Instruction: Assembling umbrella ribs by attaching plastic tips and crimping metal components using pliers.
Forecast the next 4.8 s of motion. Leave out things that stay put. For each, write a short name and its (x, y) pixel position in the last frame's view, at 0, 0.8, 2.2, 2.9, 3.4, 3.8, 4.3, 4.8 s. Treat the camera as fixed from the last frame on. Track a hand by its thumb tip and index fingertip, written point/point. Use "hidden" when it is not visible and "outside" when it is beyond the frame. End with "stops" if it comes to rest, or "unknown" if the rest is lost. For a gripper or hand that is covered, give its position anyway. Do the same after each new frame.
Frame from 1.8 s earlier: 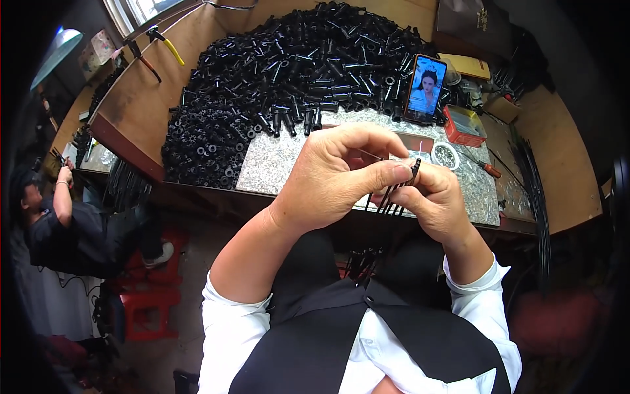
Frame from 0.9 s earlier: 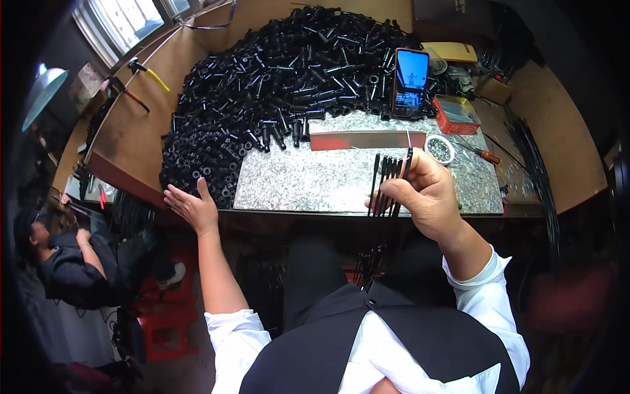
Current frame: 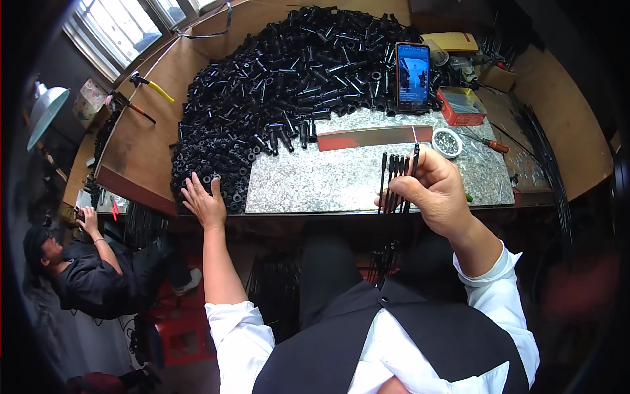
wired bundle of black umbrella ribs: (394, 202) (397, 200) (383, 196) stops
black plastic notched hub: hidden hidden (348, 133) (351, 133) (349, 136) (353, 139) (361, 140) (360, 144)
left hand: (217, 179)/(191, 174) (209, 170)/(201, 165) (344, 144)/(345, 118) (347, 154)/(351, 119) (341, 145)/(346, 122) (344, 147)/(353, 121) (356, 152)/(358, 129) (347, 148)/(354, 129)
right hand: (395, 181)/(399, 174) (396, 177)/(405, 175) (370, 165)/(368, 164) (369, 165)/(370, 161) (370, 167)/(372, 163) (372, 166)/(374, 164) (372, 166)/(372, 171) (371, 166)/(367, 171)

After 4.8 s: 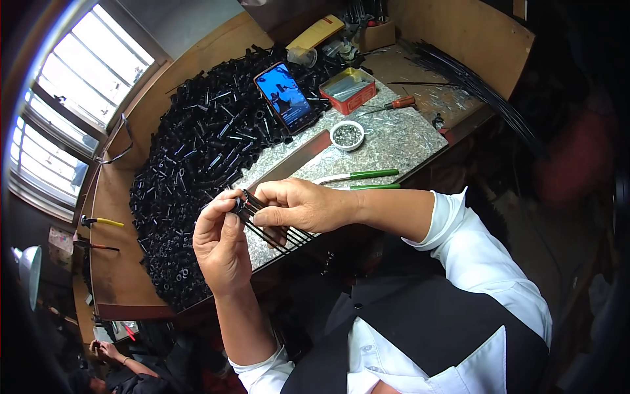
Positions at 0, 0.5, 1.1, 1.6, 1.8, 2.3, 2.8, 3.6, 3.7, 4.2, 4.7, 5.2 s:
wired bundle of black umbrella ribs: (285, 237) (285, 236) (279, 259) (279, 224) (299, 240) (313, 253) (302, 257) (299, 249) (296, 249) (289, 251) (299, 245) (306, 255)
black plastic notched hub: (239, 207) (236, 205) (241, 236) (245, 198) (255, 212) (281, 236) (254, 239) (250, 229) (247, 230) (250, 240) (271, 239) (279, 251)
green-handled pliers: (359, 180) (359, 180) (359, 180) (359, 180) (359, 180) (359, 180) (359, 180) (359, 180) (359, 180) (359, 180) (345, 182) (339, 179)
left hand: (231, 217)/(228, 199) (231, 216)/(225, 188) (236, 247)/(234, 223) (250, 212)/(239, 198) (263, 218)/(256, 205) (310, 225)/(286, 219) (277, 226)/(247, 209) (264, 214)/(268, 217) (260, 217)/(263, 219) (261, 222)/(265, 228) (283, 225)/(290, 216) (293, 237)/(284, 243)
right hand: (258, 218)/(262, 221) (258, 216)/(270, 225) (267, 249)/(272, 251) (265, 234)/(280, 219) (279, 231)/(291, 226) (286, 242)/(299, 237) (283, 254)/(292, 235) (299, 250)/(303, 242) (299, 249)/(303, 241) (338, 210)/(339, 199) (361, 201)/(370, 184) (365, 189)/(369, 181)

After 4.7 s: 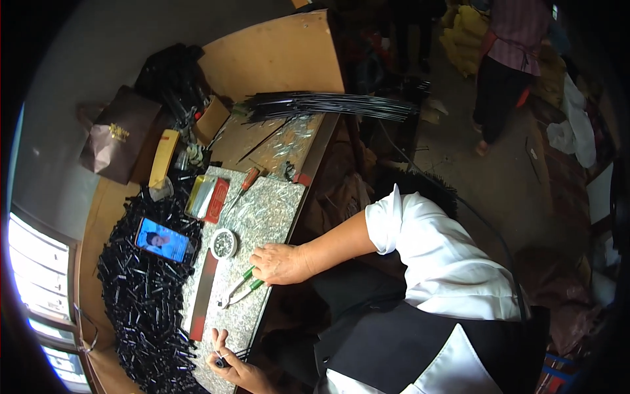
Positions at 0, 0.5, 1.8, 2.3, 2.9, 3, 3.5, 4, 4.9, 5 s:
black plastic notched hub: (220, 362) (233, 366) (243, 371) (251, 375) (247, 372) (249, 371) stops
green-handled pliers: (243, 286) (239, 285) (246, 337) (288, 347) (286, 342) (274, 338) stops
left hand: (220, 349)/(222, 338) (235, 351)/(231, 359) (253, 355)/(241, 353) (271, 378)/(264, 356) (276, 370)/(259, 356) (276, 364)/(254, 353) (276, 380)/(254, 349) (275, 377)/(254, 349) (275, 360)/(249, 350) (277, 360)/(250, 350)
right hand: (270, 286)/(266, 269) (263, 278)/(262, 270) (258, 313)/(258, 298) (327, 344)/(313, 333) (323, 336)/(290, 322) (307, 324)/(267, 313) (306, 331)/(288, 329) (306, 327)/(274, 331) (307, 338)/(275, 330) (309, 336)/(276, 326)

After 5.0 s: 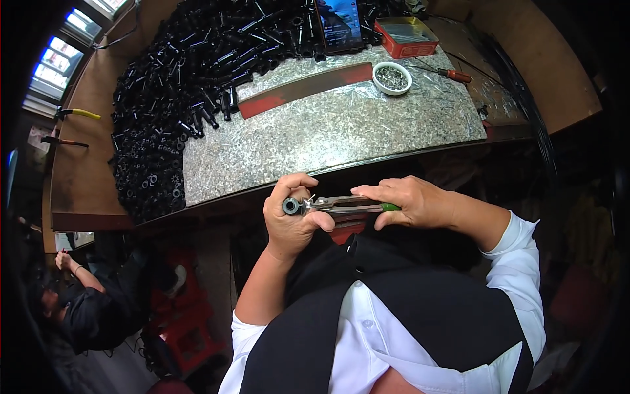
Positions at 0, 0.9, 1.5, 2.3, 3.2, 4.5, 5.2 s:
wired bundle of black umbrella ribs: hidden hidden hidden hidden hidden (343, 237) (323, 223)
black plastic notched hub: (290, 206) (268, 210) (272, 207) (265, 198) (290, 218) hidden hidden
green-handled pliers: (352, 205) (358, 63) (348, 60) (306, 76) (295, 140) (310, 154) (286, 155)
left hand: (341, 226)/(311, 183) (293, 217)/(273, 164) (299, 201)/(295, 169) (290, 192)/(281, 158) (323, 213)/(308, 162) (303, 209)/(282, 160) (273, 187)/(257, 162)
right hand: (379, 234)/(356, 190) (387, 81)/(387, 78) (372, 75)/(373, 71) (337, 105)/(344, 103) (314, 169)/(314, 152) (322, 176)/(331, 159) (303, 179)/(304, 167)

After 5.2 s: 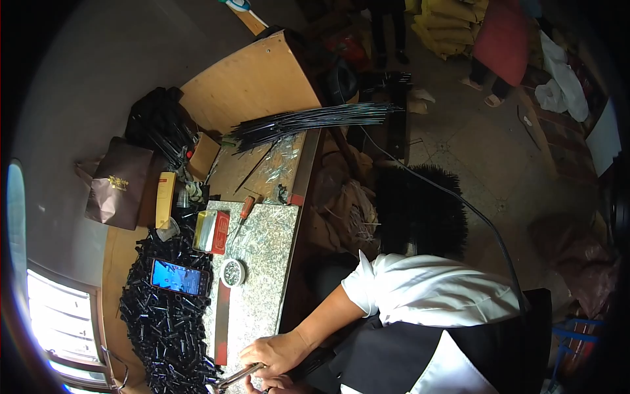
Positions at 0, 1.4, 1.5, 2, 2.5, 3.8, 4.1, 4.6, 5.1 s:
black plastic notched hub: hidden hidden hidden hidden hidden hidden outside outside (269, 392)
green-handled pliers: (241, 374) (260, 381) (260, 380) (261, 377) (259, 377) outside (284, 365) (291, 358) (286, 352)
left hand: (270, 380)/(252, 377) (272, 376)/(247, 383) (272, 376)/(245, 382) (272, 373)/(245, 373) (274, 374)/(249, 371) outside/(244, 388) outside/(248, 386) (282, 386)/(255, 376) (281, 375)/(252, 371)
right hand: (258, 374)/(255, 368) (270, 391)/(271, 385) (271, 389)/(274, 384) (276, 384)/(278, 383) (278, 386)/(280, 385) outside (298, 368)/(269, 370) (293, 347)/(260, 362) (281, 341)/(254, 358)

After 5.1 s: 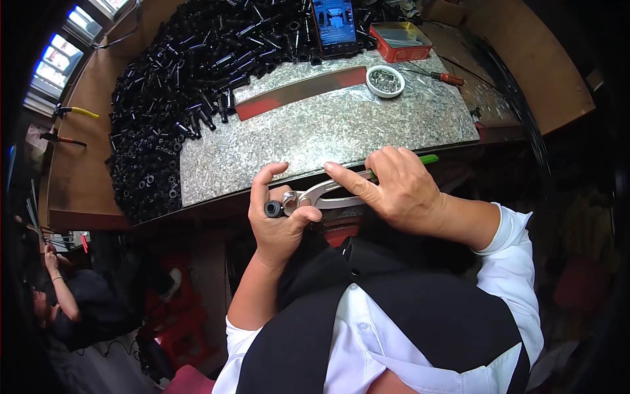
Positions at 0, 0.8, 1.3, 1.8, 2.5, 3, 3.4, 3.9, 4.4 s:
green-handled pliers: (335, 192) (337, 204) (335, 212) (349, 128) stops
bunch of loose black umbrella ribs: (514, 89) (514, 89) (514, 89) (514, 89) (514, 89) (514, 89) (515, 111) (517, 110) (519, 104)
left hand: (327, 214)/(283, 165) (322, 228)/(279, 170) (310, 208)/(282, 175) unknown
right hand: (367, 185)/(330, 163) (370, 202)/(334, 175) (369, 215)/(332, 185) (364, 148)/(350, 113) (396, 127)/(403, 100) (506, 108)/(510, 105) (509, 101)/(511, 102) (514, 92)/(516, 93) (523, 90)/(523, 91)

